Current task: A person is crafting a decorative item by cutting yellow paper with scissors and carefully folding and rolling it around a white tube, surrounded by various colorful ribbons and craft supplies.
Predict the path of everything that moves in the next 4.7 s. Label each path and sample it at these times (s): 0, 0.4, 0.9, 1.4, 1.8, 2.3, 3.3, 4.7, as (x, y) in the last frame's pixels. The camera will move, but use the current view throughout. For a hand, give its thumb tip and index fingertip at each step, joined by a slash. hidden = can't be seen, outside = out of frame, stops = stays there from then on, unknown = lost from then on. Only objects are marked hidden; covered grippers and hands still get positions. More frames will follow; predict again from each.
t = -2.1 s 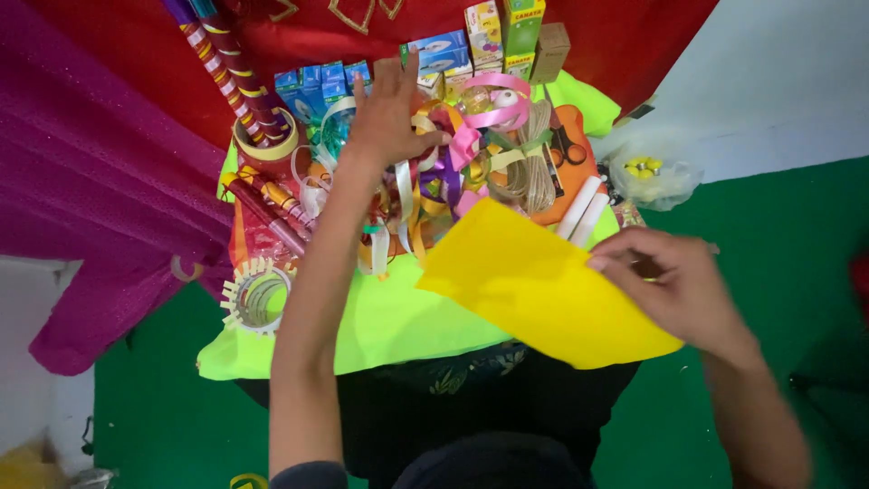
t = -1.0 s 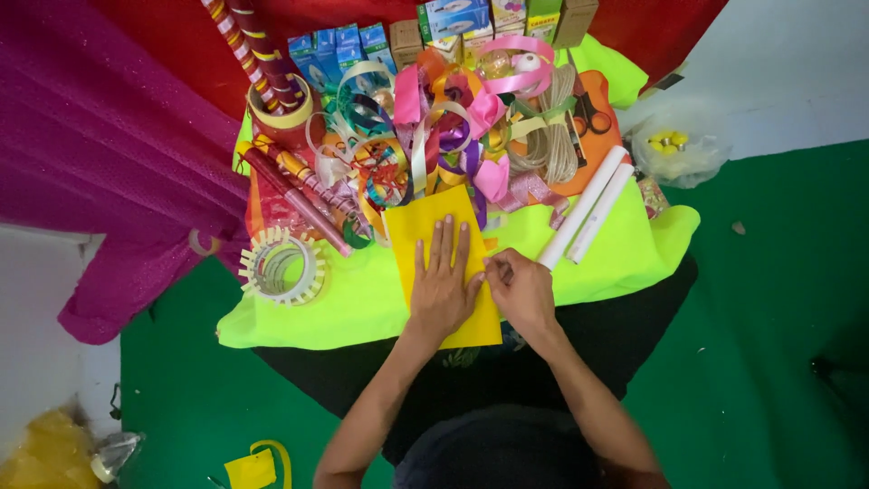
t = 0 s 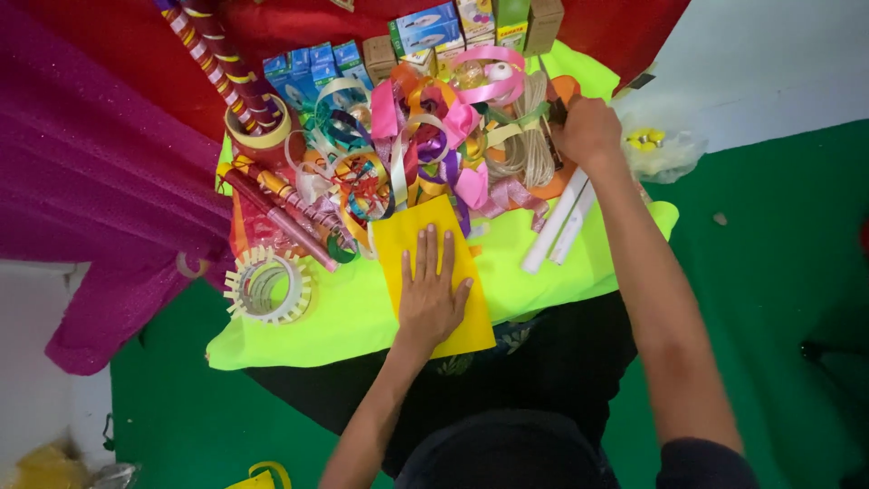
black-handled scissors: (555, 105) (561, 105) (585, 106) (601, 137) (531, 392) (516, 397) (511, 387) (508, 383)
right hand: (553, 130)/(574, 115) (566, 136)/(588, 125) (585, 150)/(604, 119) (578, 185)/(590, 156) (547, 434)/(519, 426) (533, 430)/(502, 434) (508, 425)/(500, 423) (501, 419)/(497, 420)

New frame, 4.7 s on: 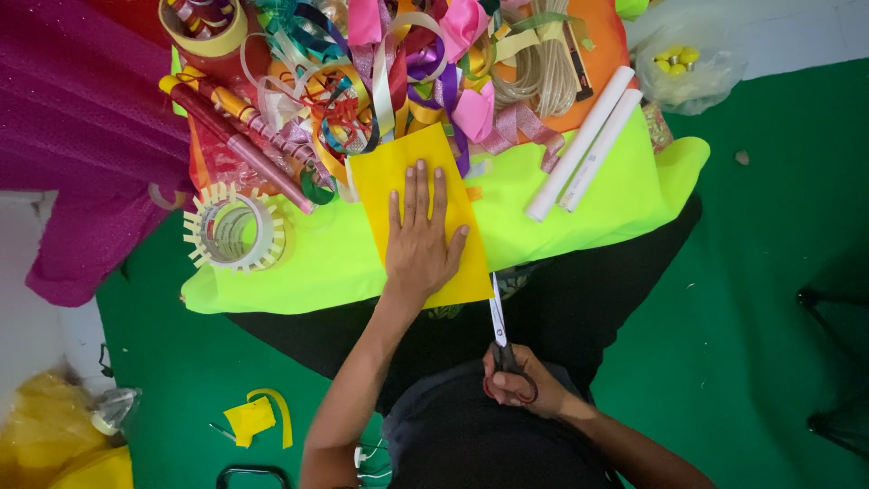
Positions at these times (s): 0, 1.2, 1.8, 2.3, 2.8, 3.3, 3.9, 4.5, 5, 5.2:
black-handled scissors: (502, 346) (500, 336) (493, 321) (497, 315) (495, 318) (497, 324) (497, 317) (495, 318) (495, 307) (497, 309)
right hand: (493, 377)/(489, 377) (489, 364)/(491, 367) (485, 351)/(483, 353) (483, 337)/(480, 338) (485, 343)/(483, 346) (490, 350)/(483, 355) (488, 343)/(488, 350) (488, 345)/(484, 349) (486, 329)/(477, 334) (486, 329)/(480, 335)

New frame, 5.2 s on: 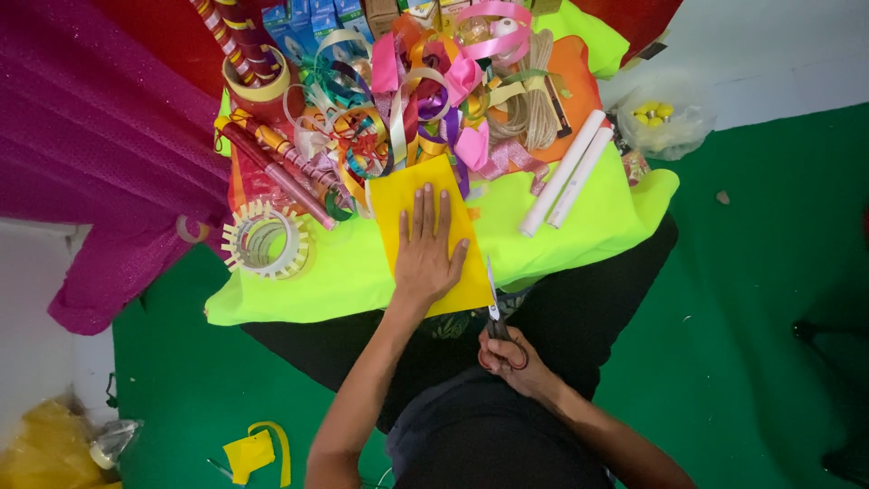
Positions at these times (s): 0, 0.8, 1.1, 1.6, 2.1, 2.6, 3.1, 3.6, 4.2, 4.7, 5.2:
black-handled scissors: (496, 321) (494, 325) (496, 326) (494, 326) (493, 319) (491, 316) (490, 310) (491, 312) (490, 297) (490, 303) (487, 291)
right hand: (486, 339)/(480, 346) (489, 349)/(491, 360) (489, 350)/(489, 358) (487, 350)/(487, 358) (482, 339)/(478, 346) (479, 340)/(477, 346) (479, 329)/(476, 337) (479, 334)/(478, 341) (478, 316)/(471, 325) (477, 319)/(474, 329) (476, 310)/(468, 317)

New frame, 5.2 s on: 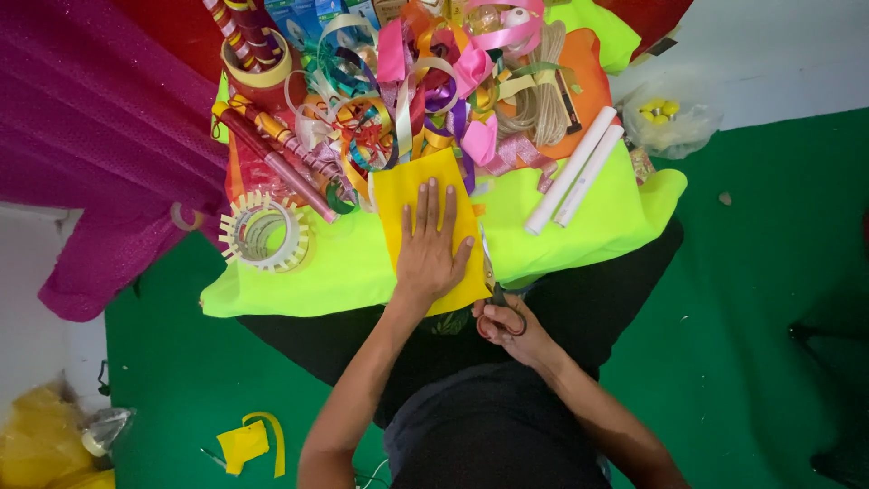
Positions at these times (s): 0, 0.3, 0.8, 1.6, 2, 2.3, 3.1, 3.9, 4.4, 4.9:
black-handled scissors: (493, 287) (492, 283) (491, 287) (488, 269) (489, 270) (488, 268) (485, 256) (479, 238) (482, 239) (480, 232)
right hand: (482, 305)/(473, 312) (479, 302)/(472, 310) (478, 306)/(479, 319) (475, 284)/(484, 303) (476, 289)/(482, 304) (476, 285)/(486, 300) (470, 276)/(485, 291) (468, 255)/(480, 269) (469, 261)/(475, 271) (469, 247)/(472, 258)

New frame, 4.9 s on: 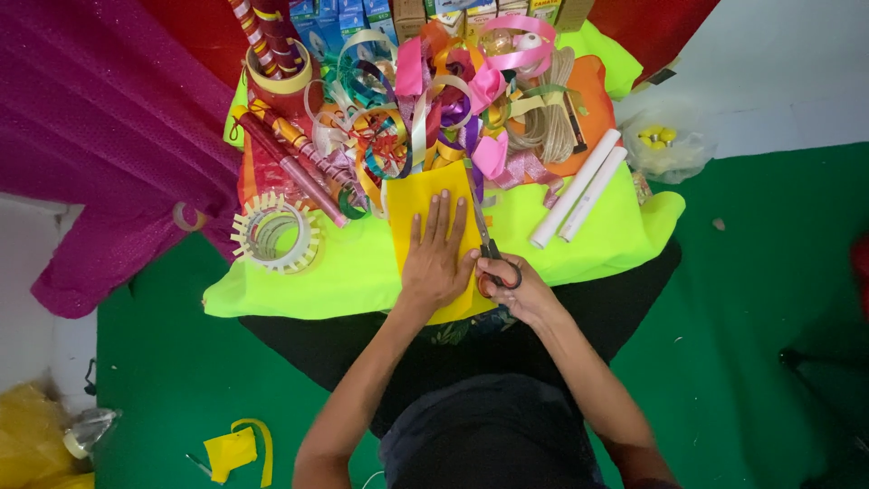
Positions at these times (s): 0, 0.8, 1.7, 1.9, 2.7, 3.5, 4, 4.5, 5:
black-handled scissors: (487, 243) (488, 239) (482, 230) (482, 230) (481, 217) (482, 217) (481, 212) stops
right hand: (476, 257)/(478, 268) (479, 255)/(485, 267) (470, 242)/(472, 254) (470, 244)/(473, 257) (471, 229)/(469, 239) (470, 231)/(473, 241) (468, 224)/(471, 233) stops

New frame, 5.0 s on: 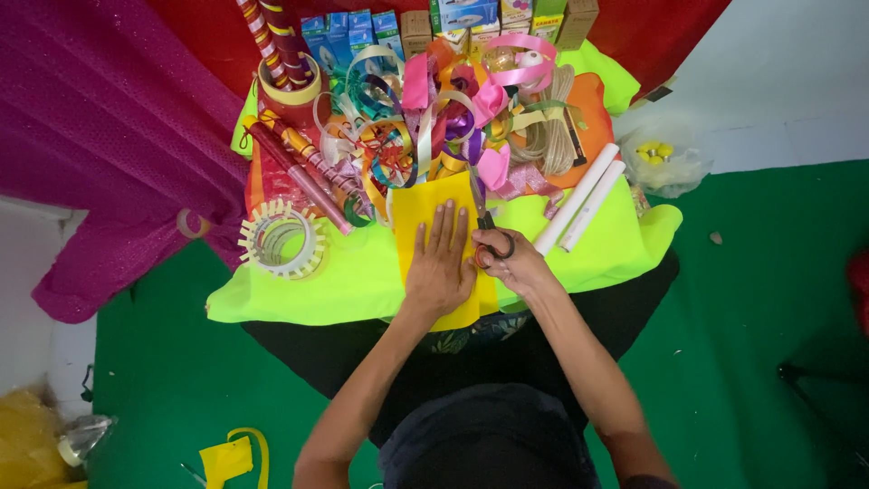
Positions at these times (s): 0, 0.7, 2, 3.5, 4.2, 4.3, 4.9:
black-handled scissors: (485, 220) (561, 242) (577, 103) (584, 96) stops
yellow paper sheet: (443, 251) (444, 256) (446, 250) (471, 244) (586, 309) (577, 310) (515, 285)
yellow paper sheet: hidden hidden hidden (414, 232) outside outside (423, 14)
left hand: (468, 258)/(466, 210) (467, 265)/(466, 214) (456, 256)/(456, 209) (396, 246)/(388, 248) unknown
right hand: (472, 230)/(476, 239) (539, 270)/(554, 249) (578, 123)/(589, 117) (503, 229)/(514, 249) (626, 285)/(620, 271) (617, 290)/(610, 276) (530, 258)/(535, 249)

